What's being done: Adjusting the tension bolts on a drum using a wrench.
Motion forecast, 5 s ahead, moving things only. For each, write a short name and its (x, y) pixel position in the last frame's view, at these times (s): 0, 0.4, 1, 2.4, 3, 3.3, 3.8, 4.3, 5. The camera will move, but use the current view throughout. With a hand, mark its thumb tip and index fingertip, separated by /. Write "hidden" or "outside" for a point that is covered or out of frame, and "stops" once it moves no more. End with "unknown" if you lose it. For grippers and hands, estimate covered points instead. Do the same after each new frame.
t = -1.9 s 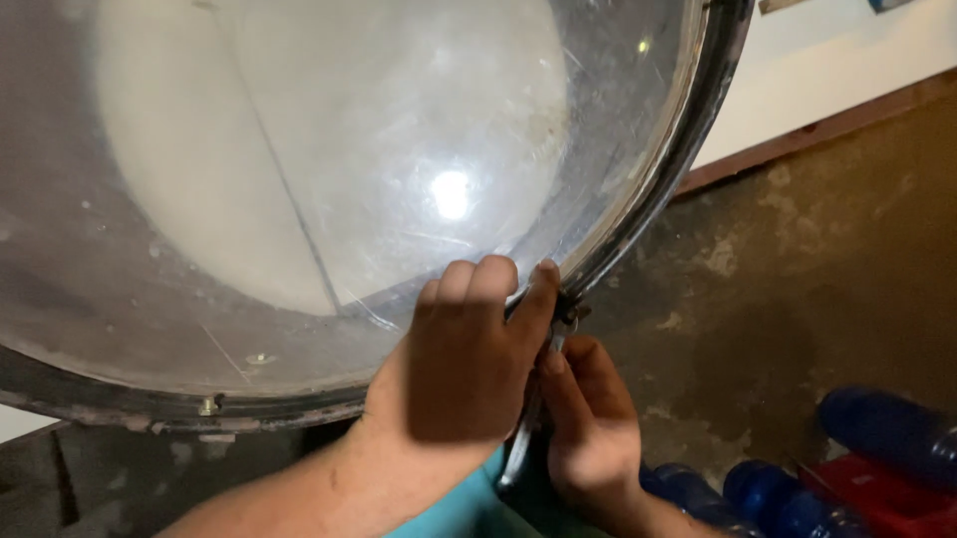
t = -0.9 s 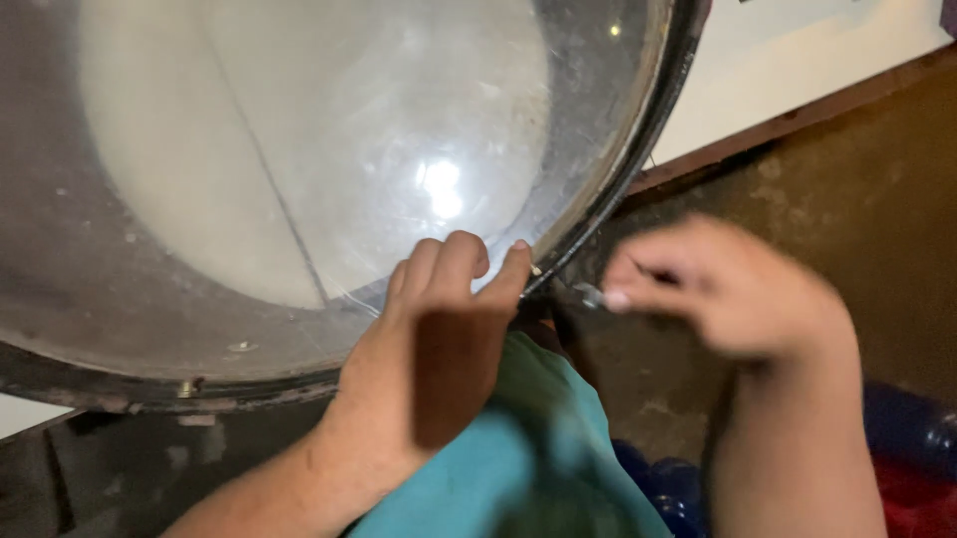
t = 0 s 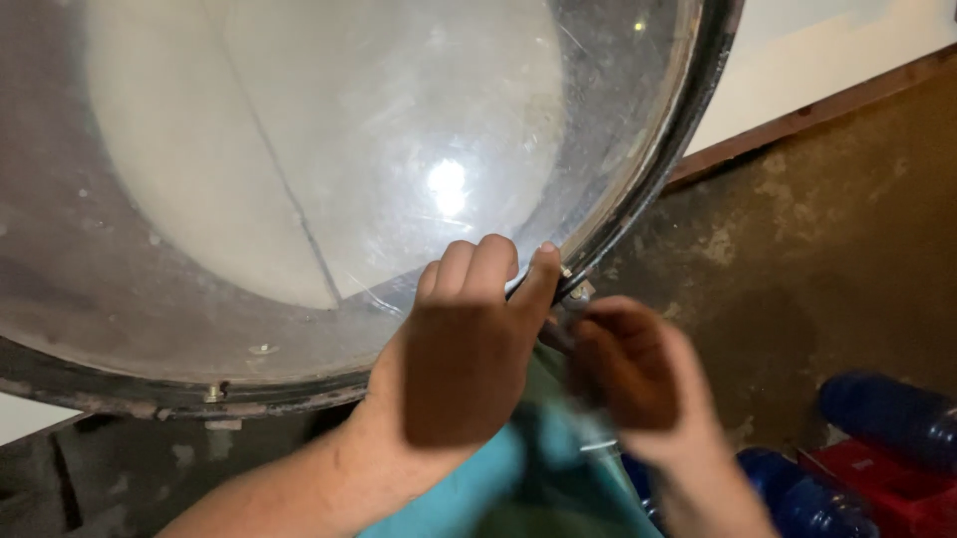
silver combination wrench: (583, 380) (633, 269) (562, 386) (564, 379) (628, 268) (601, 409) (587, 372) (659, 287) (567, 382)
left hand: (517, 311)/(545, 251) (502, 313)/(546, 251) (497, 312)/(544, 252) (504, 311)/(544, 255) (492, 315)/(542, 254) (502, 312)/(546, 258) stops
right hand: (586, 360)/(583, 321) (655, 274)/(629, 265) (566, 352)/(561, 355) (572, 340)/(565, 341) (647, 265)/(639, 266) (614, 354)/(602, 357) (606, 327)/(589, 323) (657, 304)/(642, 292) (573, 340)/(566, 336)

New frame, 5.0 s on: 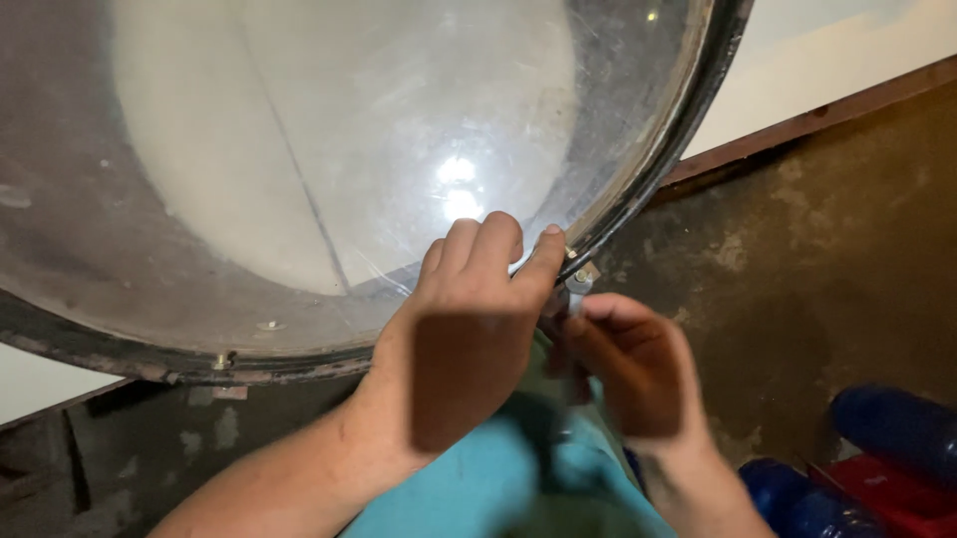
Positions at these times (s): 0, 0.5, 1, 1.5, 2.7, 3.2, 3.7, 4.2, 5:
silver combination wrench: (570, 363) (662, 266) (574, 359) (608, 276) (566, 300) (610, 271) (625, 363) (562, 348) (595, 363)
left hand: (504, 283)/(547, 229) (490, 286)/(544, 231) (506, 281)/(545, 229) (499, 270)/(543, 229) (507, 276)/(538, 233) (512, 261)/(536, 241) (510, 262)/(536, 238) (521, 304)/(537, 242) (511, 296)/(536, 236)
right hand: (576, 320)/(570, 317) (678, 269)/(672, 266) (581, 313)/(568, 329) (620, 277)/(622, 284) (562, 311)/(561, 321) (620, 275)/(620, 271) (622, 335)/(610, 333) (566, 314)/(560, 312) (589, 324)/(583, 329)

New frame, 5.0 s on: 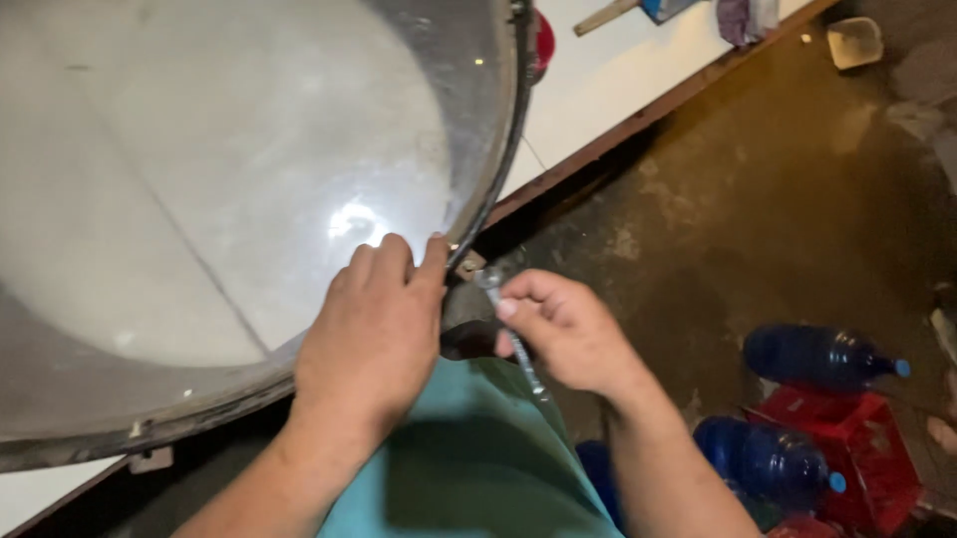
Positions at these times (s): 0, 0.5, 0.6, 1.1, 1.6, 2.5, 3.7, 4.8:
silver combination wrench: (516, 338) (497, 348) (491, 338) (498, 329) (512, 264) (524, 267) (529, 252) (537, 256)
left hand: (428, 295)/(436, 240) (426, 297)/(437, 241) (425, 296)/(436, 239) (423, 301)/(436, 241) (432, 293)/(442, 244) (453, 376)/(457, 358) (463, 326)/(456, 286) (461, 337)/(455, 294)
right hand: (501, 305)/(499, 312) (486, 309)/(487, 323) (481, 301)/(479, 316) (489, 294)/(488, 304) (524, 265)/(531, 271) (485, 274)/(490, 256) (482, 263)/(489, 256) (489, 260)/(495, 254)

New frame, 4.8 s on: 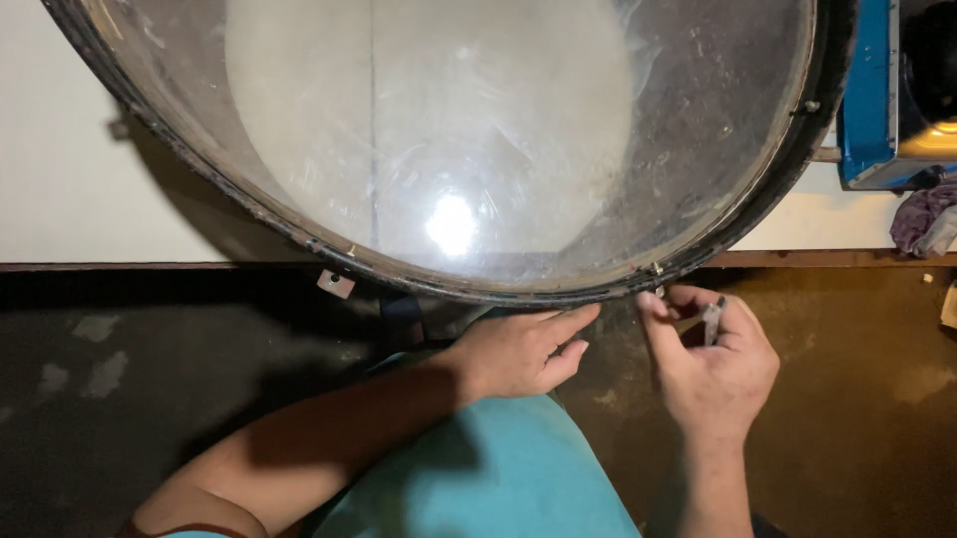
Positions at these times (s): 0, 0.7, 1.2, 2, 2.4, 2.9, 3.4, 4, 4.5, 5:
silver combination wrench: (712, 320) (708, 319) (704, 314) (712, 311) (696, 305) (695, 310) (691, 305) (806, 288) (836, 55) (763, 75)
left hand: (582, 344)/(600, 305) (578, 344)/(595, 307) (581, 343)/(598, 310) (568, 346)/(588, 313) (568, 354)/(590, 321) (562, 353)/(585, 322) (569, 355)/(589, 324) (644, 362)/(652, 332) (658, 296)/(646, 291) (671, 289)/(655, 294)
right hand: (659, 297)/(669, 295) (659, 299)/(668, 298) (661, 298)/(673, 296) (661, 294)/(679, 307) (659, 292)/(670, 294) (658, 301)/(677, 293) (660, 291)/(670, 295) (751, 301)/(752, 263) (776, 65)/(788, 68) (726, 71)/(741, 75)

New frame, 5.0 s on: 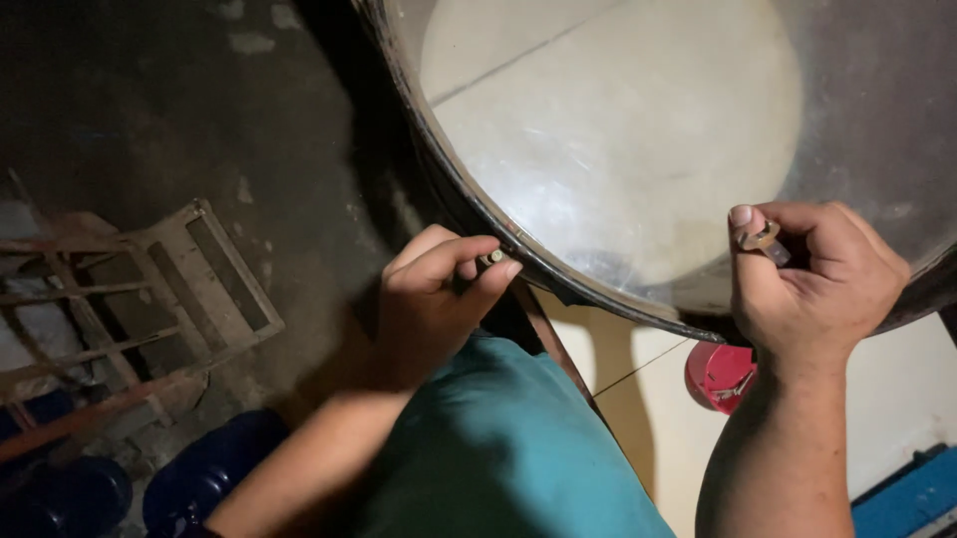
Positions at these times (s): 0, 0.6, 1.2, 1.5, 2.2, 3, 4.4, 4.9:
silver combination wrench: (770, 247) (744, 250) (733, 248) (730, 248) (825, 392) (446, 350) (478, 298) (451, 340)
small brass tension bolt: (495, 256) (499, 262) (500, 261) (503, 263) (505, 263) hidden (500, 247) (496, 234)
left hand: (509, 264)/(496, 251) (514, 272)/(498, 248) (515, 271)/(499, 253) (506, 266)/(503, 253) (522, 266)/(499, 261) (477, 180)/(492, 183) (490, 217)/(534, 203) (467, 222)/(527, 203)
right hand: (749, 207)/(756, 228) (724, 219)/(735, 239) (713, 229)/(725, 239) (717, 226)/(725, 235) (762, 341)/(763, 345) (454, 341)/(437, 337) (487, 314)/(440, 324) (453, 334)/(435, 344)

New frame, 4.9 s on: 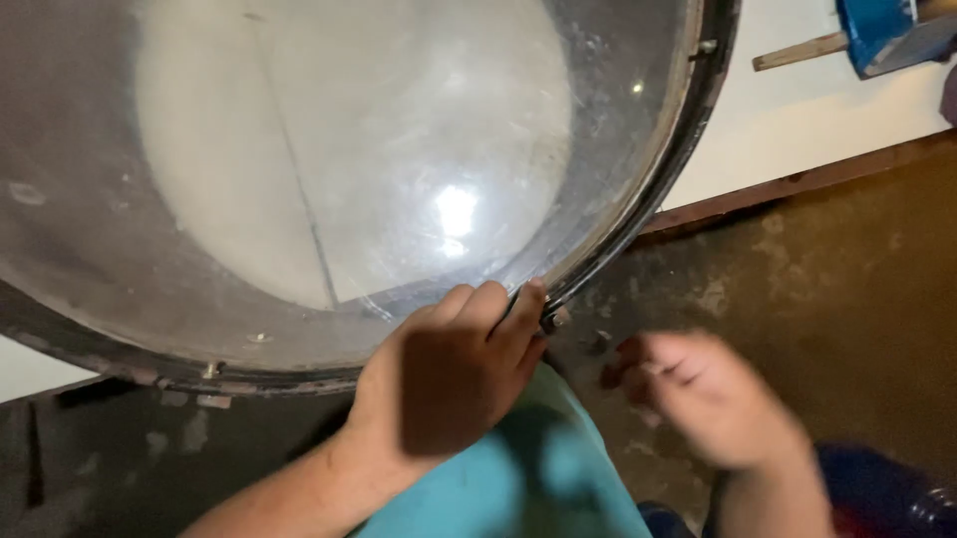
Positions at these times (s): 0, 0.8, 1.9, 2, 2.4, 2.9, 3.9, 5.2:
silver combination wrench: (628, 374) (557, 393) (533, 386) (535, 388) (550, 388) (585, 313) (553, 398) (556, 394)
left hand: (534, 342)/(534, 283) (540, 350)/(534, 284) (528, 351)/(522, 317) (531, 347)/(523, 314) (523, 343)/(522, 302) (516, 332)/(525, 297) (505, 334)/(529, 294) (502, 341)/(523, 291)
right hand: (626, 372)/(626, 387) (561, 374)/(547, 394) (544, 352)/(527, 362) (545, 351)/(532, 370) (556, 352)/(543, 371) (601, 323)/(585, 329) (566, 348)/(542, 358) (562, 355)/(544, 357)

